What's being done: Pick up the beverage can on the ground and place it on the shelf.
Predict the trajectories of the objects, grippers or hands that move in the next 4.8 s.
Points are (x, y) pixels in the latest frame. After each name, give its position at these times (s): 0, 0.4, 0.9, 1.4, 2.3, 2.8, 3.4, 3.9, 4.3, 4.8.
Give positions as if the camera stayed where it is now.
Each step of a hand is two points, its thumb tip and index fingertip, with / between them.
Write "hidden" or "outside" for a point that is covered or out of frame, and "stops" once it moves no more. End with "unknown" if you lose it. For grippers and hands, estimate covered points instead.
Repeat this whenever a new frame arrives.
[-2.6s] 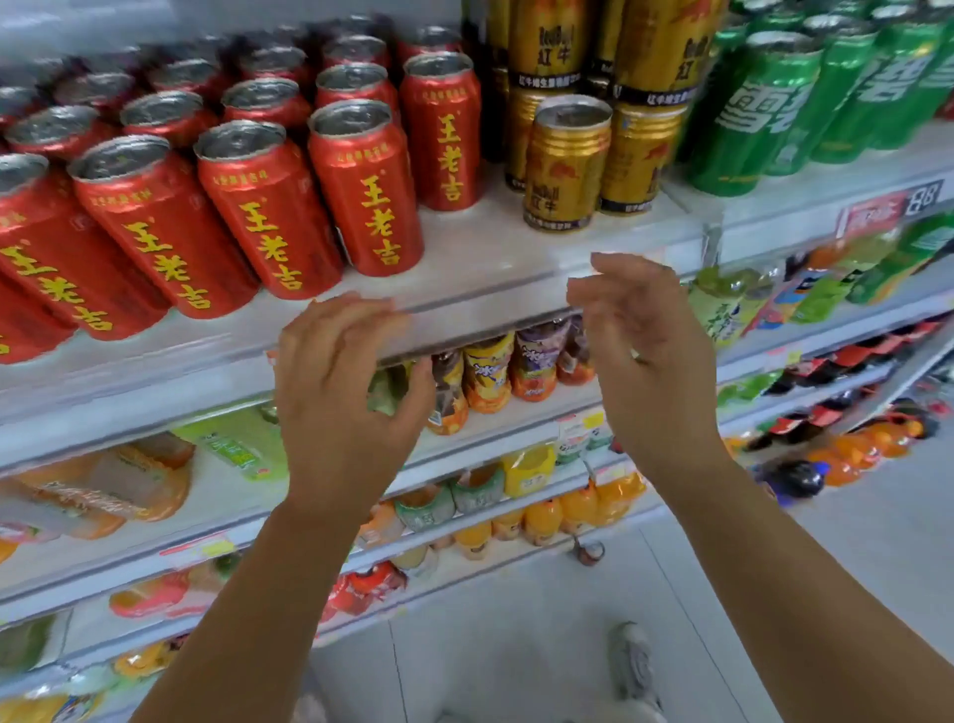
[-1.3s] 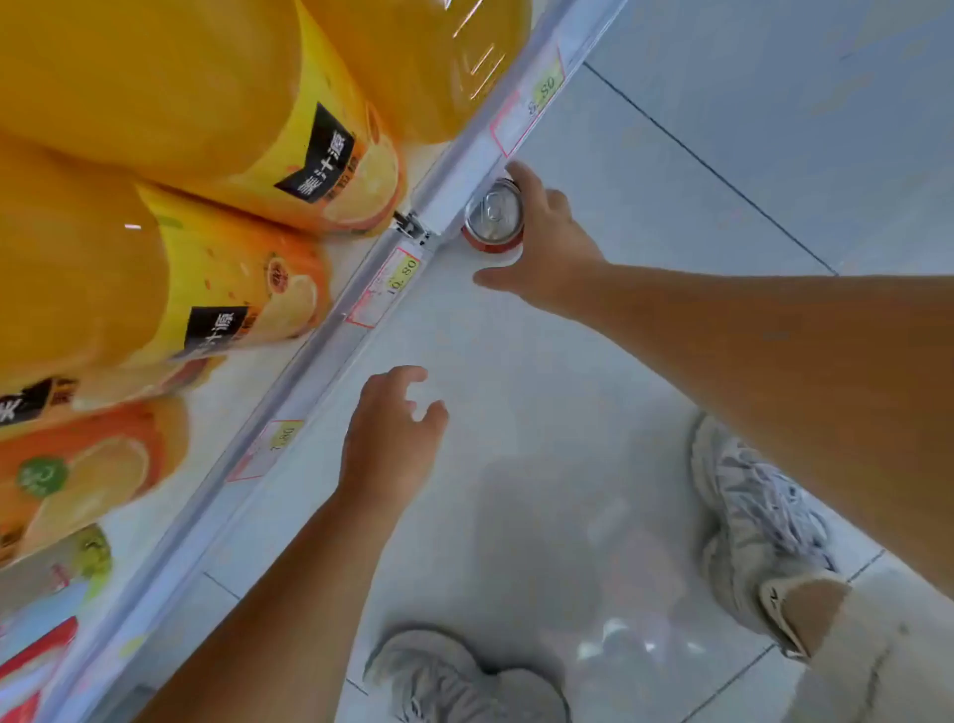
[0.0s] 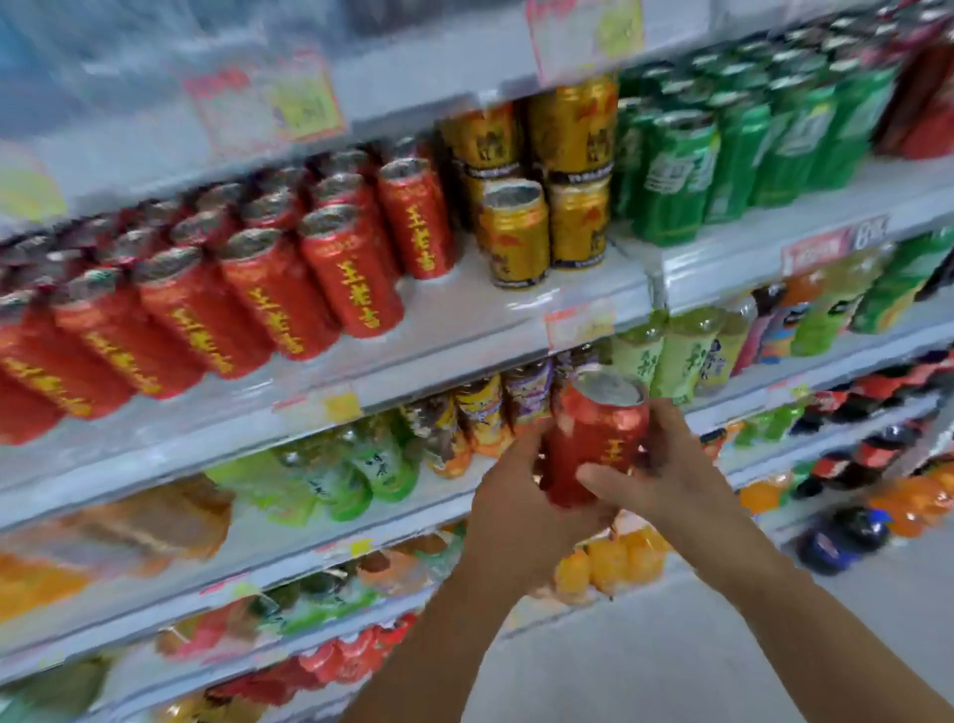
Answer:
red Wanglaoji beverage can: (595, 435) (435, 263) (408, 244) (410, 255) (416, 248) (412, 243) (388, 253) (393, 263) (414, 250) (398, 256)
left hand: (622, 513)/(587, 429) (427, 378)/(370, 303) (356, 386)/(325, 361) stops
right hand: (574, 488)/(601, 405) (425, 310)/(459, 221) (392, 276)/(435, 198) (406, 295)/(442, 212) (413, 289)/(450, 210) (372, 296)/(455, 210) (362, 267)/(363, 178) (339, 262)/(335, 207) (403, 250)/(408, 182) (348, 267)/(328, 187)

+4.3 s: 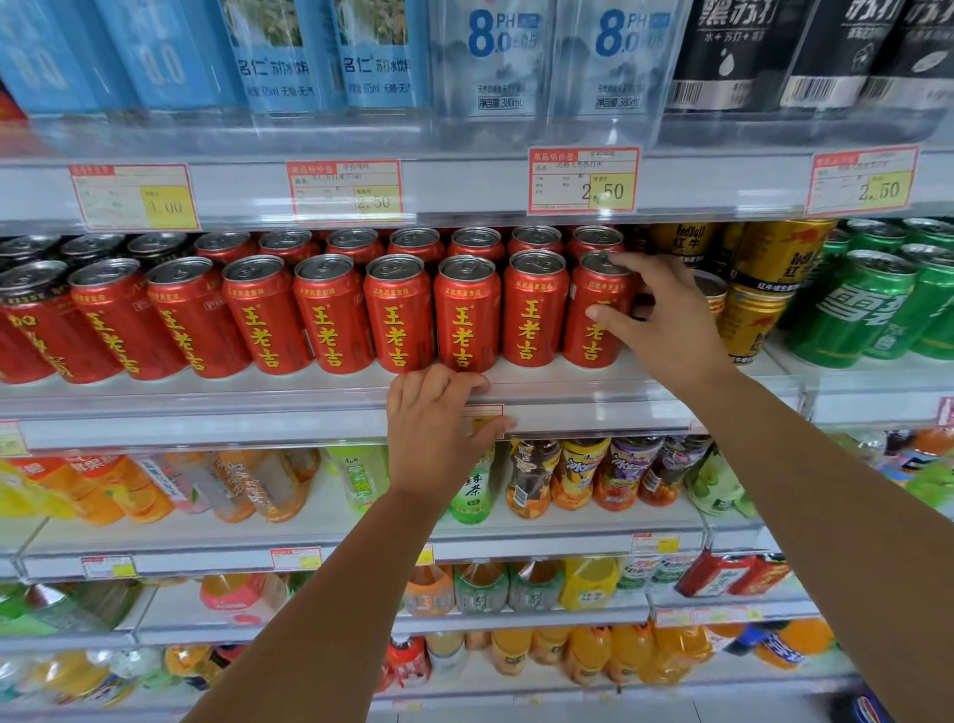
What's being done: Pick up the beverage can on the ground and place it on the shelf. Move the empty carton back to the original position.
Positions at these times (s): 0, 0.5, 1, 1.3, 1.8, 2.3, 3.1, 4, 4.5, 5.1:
red Wanglaoji beverage can: (598, 310) (584, 312) (584, 317) (585, 312) (598, 340) hidden hidden hidden hidden hidden
left hand: (512, 411)/(481, 385) (512, 413)/(480, 385) (511, 416)/(479, 385) (509, 416)/(480, 382) (432, 710)/(417, 677) outside outside outside outside outside
right hand: (593, 308)/(613, 253) (543, 311)/(548, 240) (538, 298)/(543, 253) (553, 308)/(566, 248) (536, 559)/(518, 526) outside/(314, 711) outside outside outside outside

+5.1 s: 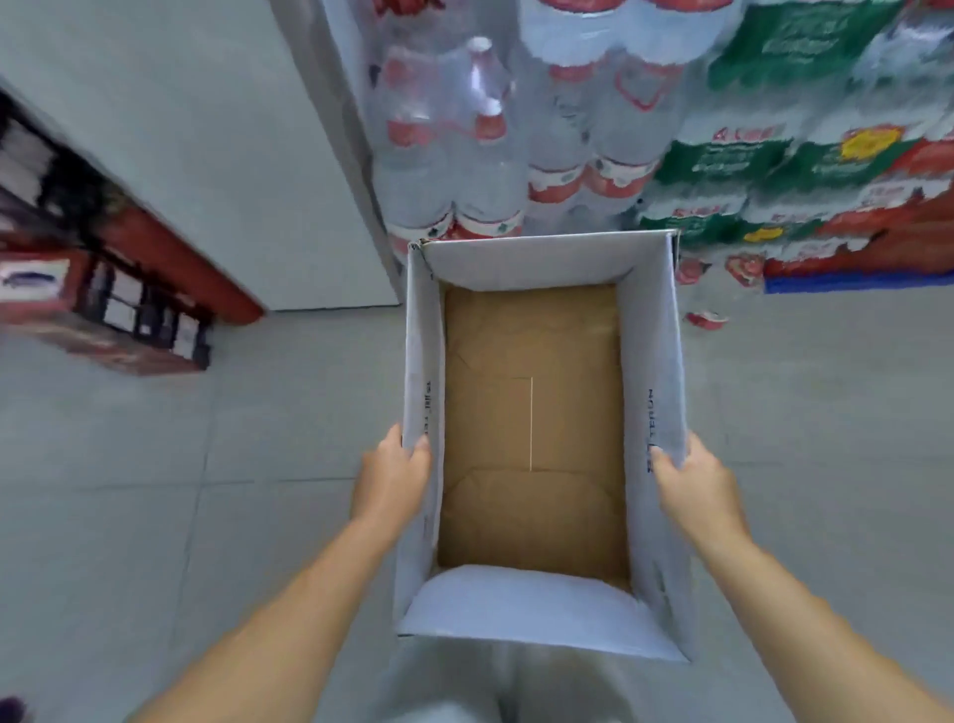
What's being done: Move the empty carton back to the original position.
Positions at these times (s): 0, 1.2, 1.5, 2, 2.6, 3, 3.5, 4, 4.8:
empty white cardboard carton: (537, 432) outside outside outside outside outside outside outside outside
left hand: (420, 439)/(411, 441) outside outside outside outside outside outside outside outside
right hand: (658, 454)/(655, 435) outside outside outside outside outside outside outside outside

